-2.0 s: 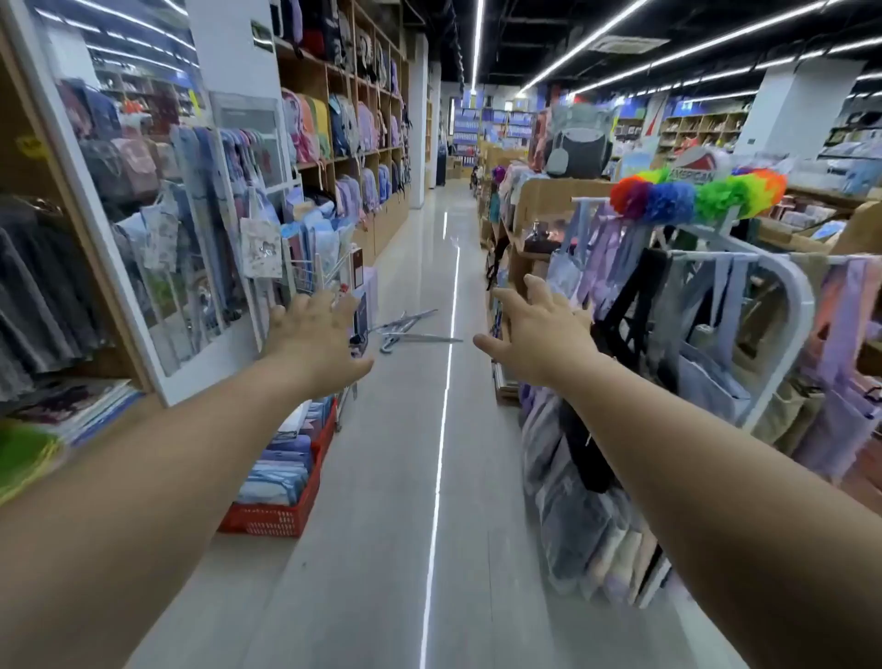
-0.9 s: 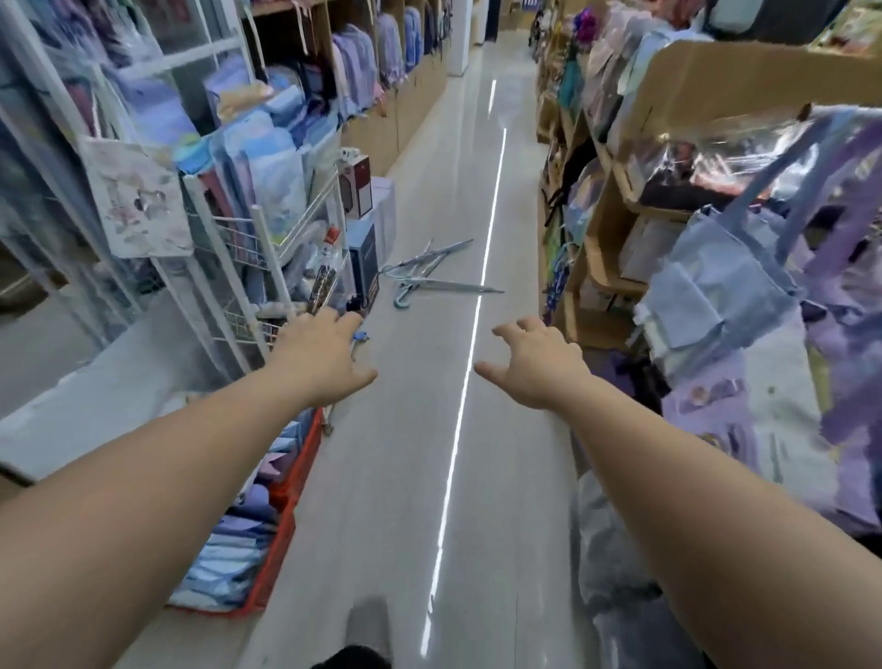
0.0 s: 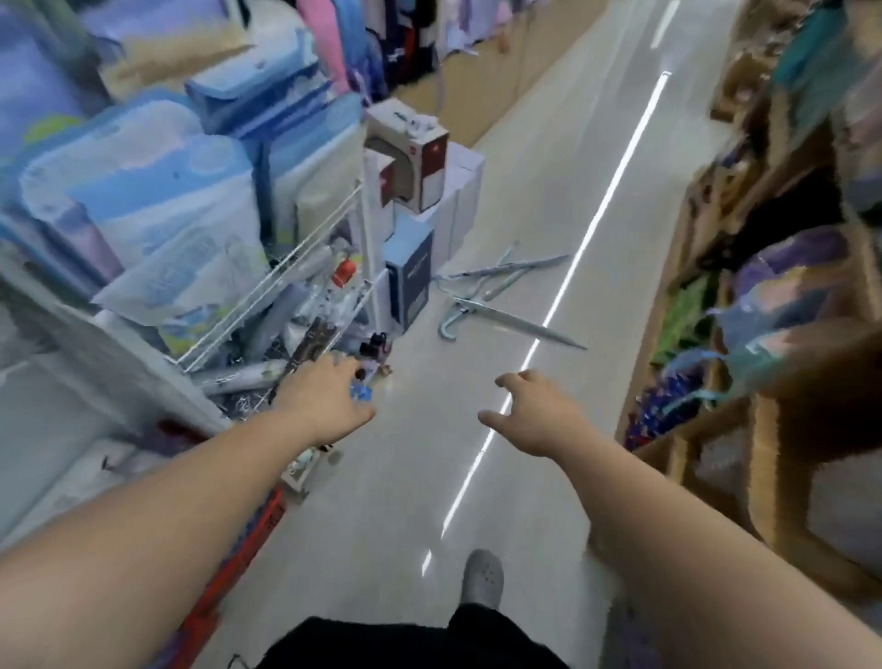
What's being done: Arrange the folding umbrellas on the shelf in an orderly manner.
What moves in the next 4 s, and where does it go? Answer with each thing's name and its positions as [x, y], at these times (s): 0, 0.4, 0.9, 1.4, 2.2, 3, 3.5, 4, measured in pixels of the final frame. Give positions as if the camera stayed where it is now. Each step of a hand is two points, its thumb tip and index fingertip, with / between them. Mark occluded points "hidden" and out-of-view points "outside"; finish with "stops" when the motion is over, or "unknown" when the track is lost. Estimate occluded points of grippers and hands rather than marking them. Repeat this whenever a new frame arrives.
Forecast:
brown H-pattern folding umbrella: [311, 345] [311, 345] [311, 345] [311, 345] [295, 366] [279, 330] [297, 347] [255, 360]
left hand: [380, 410]/[357, 371] [325, 362]/[291, 340] [324, 350]/[294, 357] [326, 357]/[294, 356] [282, 382]/[280, 377] [290, 351]/[275, 339] [310, 366]/[302, 366] [262, 371]/[244, 367]
right hand: [480, 411]/[499, 378] [405, 320]/[409, 301] [362, 310]/[359, 299] [336, 328]/[318, 323] [315, 357]/[304, 350] [301, 320]/[279, 311] [297, 315]/[301, 307] [247, 368]/[243, 364]

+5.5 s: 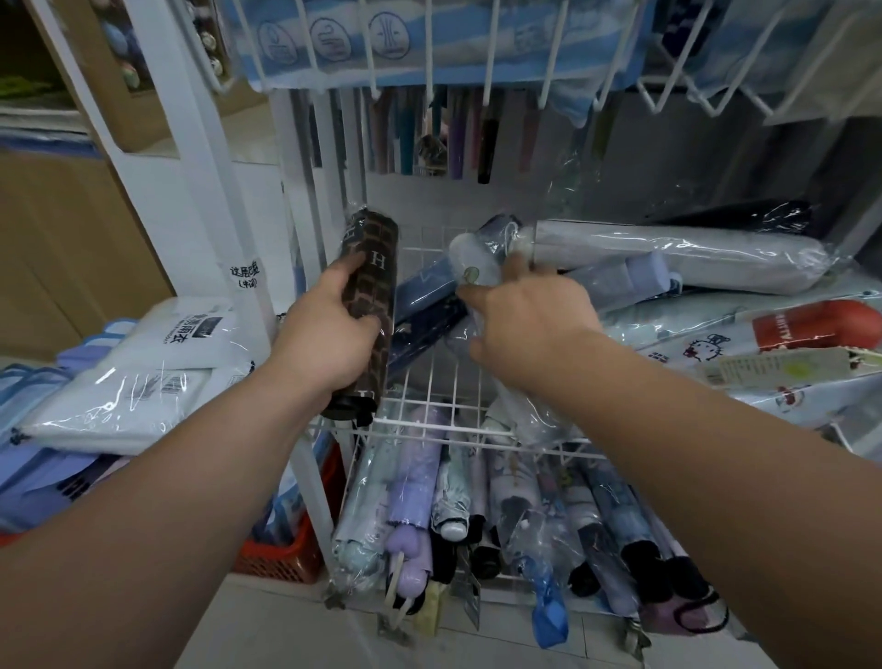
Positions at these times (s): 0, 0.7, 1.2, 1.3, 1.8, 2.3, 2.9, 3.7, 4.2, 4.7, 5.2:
brown H-pattern folding umbrella: [367, 314] [422, 264] [426, 263] [428, 264] [454, 246] [633, 258] [715, 266] [691, 206] [723, 222] stops
light grey folding umbrella with yellow sticker: [499, 338] [522, 354] [515, 345] [521, 344] [690, 194] [804, 255] [842, 238] [784, 179] stops
navy folding umbrella: [425, 331] [425, 331] [425, 331] [425, 331] [425, 331] hidden hidden hidden [420, 331] [426, 323] [423, 354]
left hand: [371, 313]/[359, 244] [399, 304]/[382, 230] [422, 314]/[401, 257] [422, 318]/[398, 243] [449, 283]/[438, 230] [698, 223]/[668, 151] [794, 375]/[745, 201] [739, 330]/[707, 228] [391, 308]/[394, 255] [399, 309]/[411, 268] [413, 331]/[421, 264]
right hand: [473, 323]/[471, 283] [493, 322]/[496, 270] [493, 317]/[490, 266] [490, 317]/[486, 262] [692, 222]/[684, 166] [768, 225]/[774, 187] [842, 263]/[846, 188] [742, 229]/[753, 180] [453, 330]/[454, 321] [412, 342]/[411, 313] [414, 344]/[425, 310]

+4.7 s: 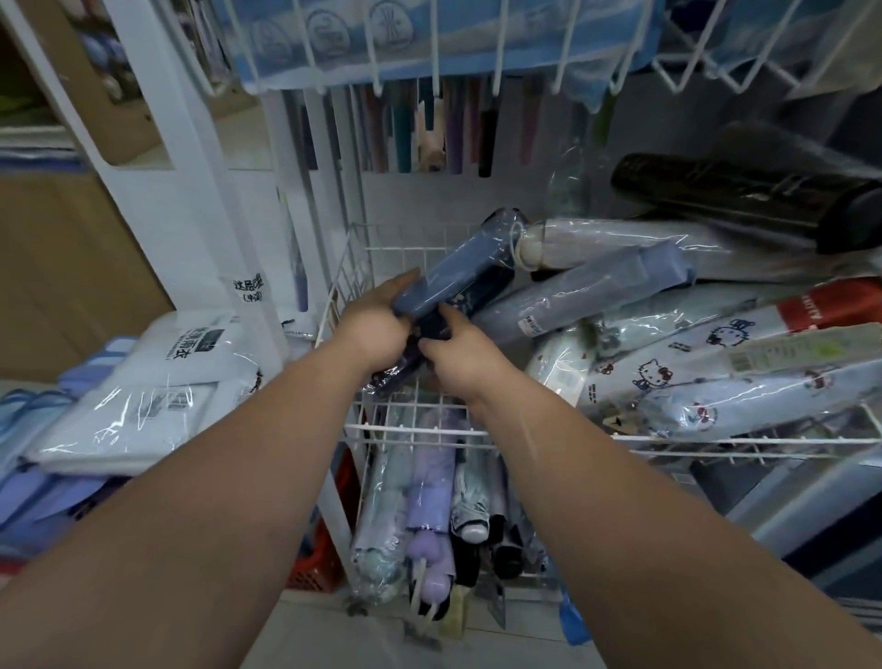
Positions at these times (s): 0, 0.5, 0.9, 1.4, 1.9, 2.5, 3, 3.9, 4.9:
blue folding umbrella: [458, 269] [442, 288] [398, 325] [365, 314] [391, 323] [391, 323] [391, 323] hidden hidden
navy folding umbrella: [434, 324] [432, 356] [432, 341] [405, 343] [409, 346] [413, 329] stops
lavender folding umbrella: [582, 292] [582, 292] [582, 292] [582, 292] [582, 292] [588, 294] [592, 281] [440, 282] [373, 307]
left hand: [406, 311]/[415, 268] [422, 334]/[426, 264] [412, 368]/[416, 322] [369, 373]/[372, 345] [407, 355]/[403, 331] [568, 335]/[555, 277] [553, 322]/[552, 269] [438, 241]/[417, 218] [368, 350]/[365, 341]
right hand: [422, 344]/[419, 315] [424, 347]/[433, 311] [408, 368]/[433, 318] [406, 374]/[405, 327] [446, 327]/[444, 303] [647, 302]/[639, 264] [639, 253]/[672, 194] [428, 298]/[457, 242] [377, 341]/[390, 300]

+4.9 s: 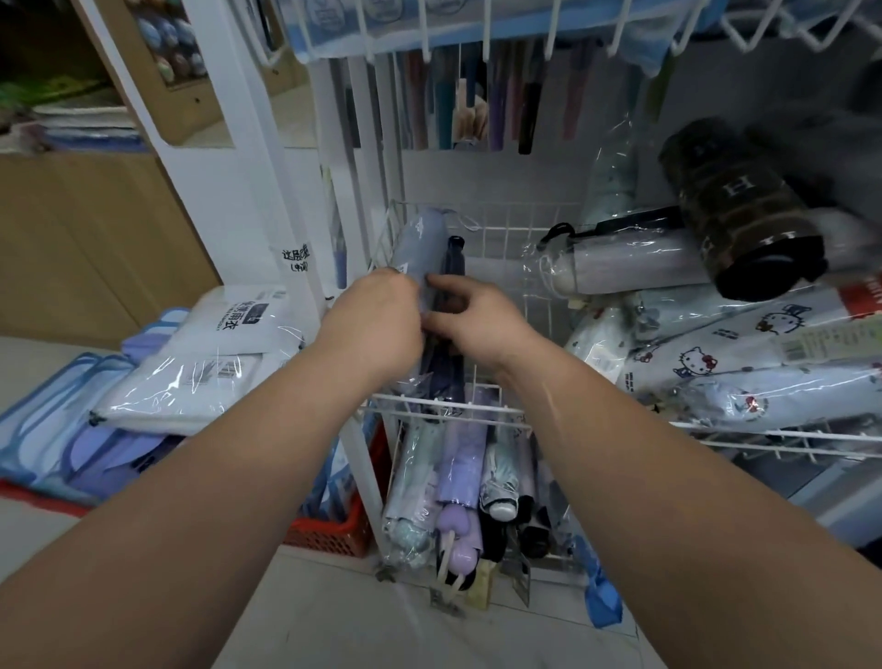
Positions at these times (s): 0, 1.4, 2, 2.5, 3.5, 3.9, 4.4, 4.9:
brown H-pattern folding umbrella: [737, 207] [737, 207] [715, 213] [570, 229] [486, 318] [490, 317] [536, 292] [536, 292]
light grey folding umbrella with yellow sticker: [834, 186] [834, 186] [834, 186] [834, 186] [834, 186] [834, 186] [834, 186] outside
left hand: [409, 326]/[406, 317] [520, 288]/[523, 249] [712, 228]/[702, 191] [559, 265]/[558, 212] [450, 378]/[434, 320] [457, 371]/[445, 311] [725, 283]/[686, 224] outside
right hand: [417, 317]/[430, 277] [585, 222]/[579, 214] [735, 205]/[743, 179] [583, 243]/[599, 190] [497, 360]/[492, 331] [486, 356]/[487, 334] [811, 201]/[846, 192] outside

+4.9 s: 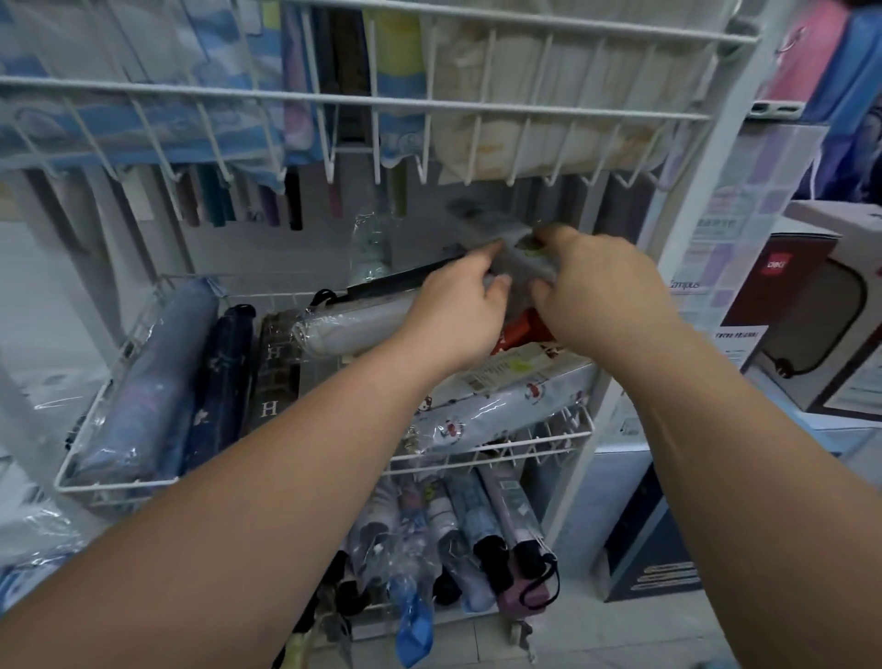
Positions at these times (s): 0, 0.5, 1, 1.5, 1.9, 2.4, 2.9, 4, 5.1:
light grey folding umbrella with yellow sticker: [517, 248] [435, 254] [260, 326] [199, 374] [188, 380] [186, 382] [178, 355] stops
pale pinkish-white folding umbrella: [361, 326] [361, 326] [361, 326] [361, 326] [361, 326] [361, 326] [345, 320] [337, 313] [222, 368]
left hand: [505, 269]/[502, 236] [416, 267]/[397, 231] [250, 329]/[241, 285] [204, 368]/[230, 339] [217, 371]/[229, 349] [219, 375]/[229, 341] [350, 338]/[347, 282] [340, 341]/[354, 291] [234, 410]/[257, 383]
right hand: [537, 274]/[542, 235] [443, 272]/[448, 234] [255, 347]/[269, 307] [176, 418]/[205, 382] [194, 442]/[211, 398] [205, 405]/[235, 368] [405, 323]/[419, 282] [386, 307]/[420, 261] [259, 350]/[271, 312]

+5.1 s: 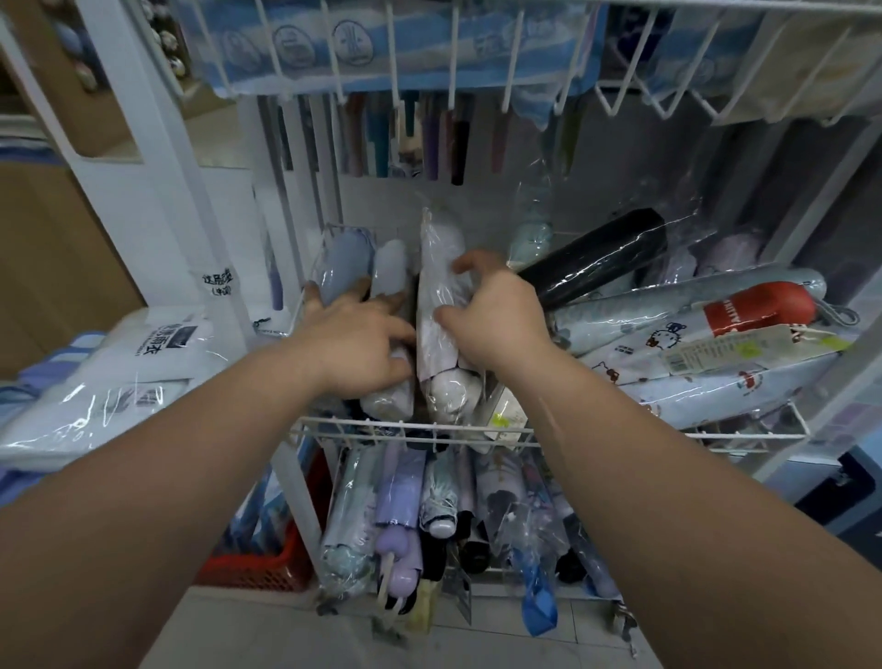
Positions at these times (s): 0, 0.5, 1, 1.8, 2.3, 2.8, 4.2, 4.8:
pale pinkish-white folding umbrella: [444, 317] [409, 328] [434, 306] stops
black folding umbrella: [590, 259] [590, 259] [569, 264] [552, 280] [550, 284] [534, 256] [354, 295] [364, 296]
left hand: [413, 362]/[425, 338] [380, 335]/[397, 329] [454, 376]/[444, 309] [515, 329]/[522, 276] [510, 323]/[523, 260] [504, 286]/[498, 225] [370, 335]/[341, 259] [544, 323]/[528, 252]
right hand: [441, 305]/[452, 267] [400, 318]/[411, 304] [474, 305]/[481, 295] [539, 319]/[522, 303] [537, 303]/[553, 262] [505, 267]/[565, 225] [394, 320]/[370, 286] [573, 310]/[586, 280]

